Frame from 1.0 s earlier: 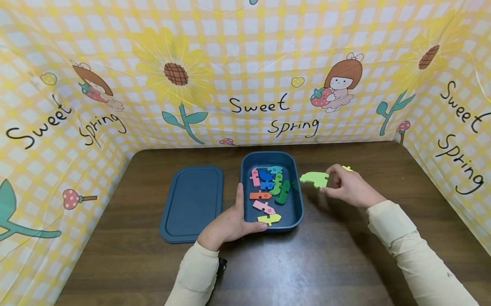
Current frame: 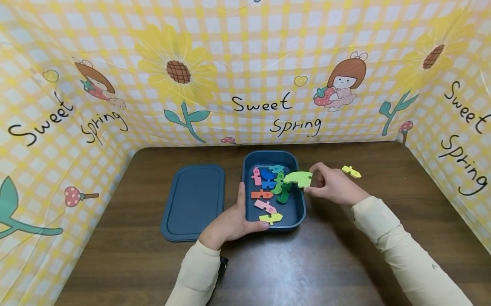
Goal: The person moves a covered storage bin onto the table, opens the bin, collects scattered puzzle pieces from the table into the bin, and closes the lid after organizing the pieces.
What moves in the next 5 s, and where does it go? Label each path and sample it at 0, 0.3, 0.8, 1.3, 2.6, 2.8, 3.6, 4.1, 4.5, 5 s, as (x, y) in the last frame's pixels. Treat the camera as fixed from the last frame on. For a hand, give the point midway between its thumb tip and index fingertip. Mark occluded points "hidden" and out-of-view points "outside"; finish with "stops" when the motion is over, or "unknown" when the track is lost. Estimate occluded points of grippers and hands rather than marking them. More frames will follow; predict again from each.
large light green puzzle piece: (299, 178) (293, 179) (287, 178) (285, 176) (275, 174) stops
yellow puzzle piece: (351, 172) (351, 172) (351, 172) (351, 172) (351, 172) (351, 172) (350, 171) (345, 174) (333, 177) (320, 180)
right hand: (298, 181) (292, 182) (287, 180) (284, 179) (307, 165) (329, 165) (347, 175) (341, 179) (329, 183) (317, 186)

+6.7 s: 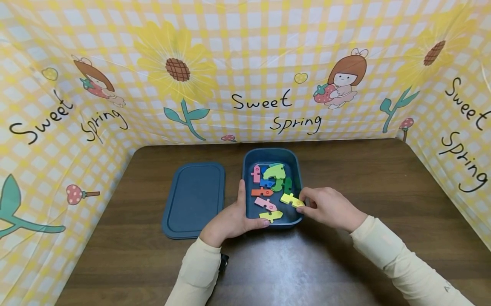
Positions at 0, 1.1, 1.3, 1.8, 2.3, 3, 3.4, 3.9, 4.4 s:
yellow puzzle piece: (292, 201) (285, 210) stops
left hand: (246, 197) (246, 197) (246, 198) (231, 198) (192, 206) (174, 217) (174, 213) (168, 211) (170, 221)
right hand: (290, 208) (291, 206) (290, 206) (268, 208) (214, 241) (196, 223) (194, 217) (197, 208) (192, 222)

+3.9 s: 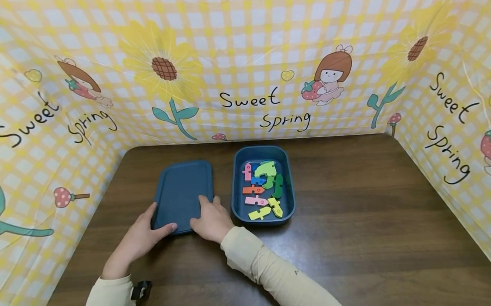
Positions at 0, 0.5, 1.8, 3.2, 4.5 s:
dark blue bin lid: (184, 197) (180, 199) (194, 174) (263, 177) hidden
left hand: (159, 211) (161, 221) (175, 201) (245, 197) unknown
right hand: (188, 207) (183, 222) (202, 197) (265, 200) unknown

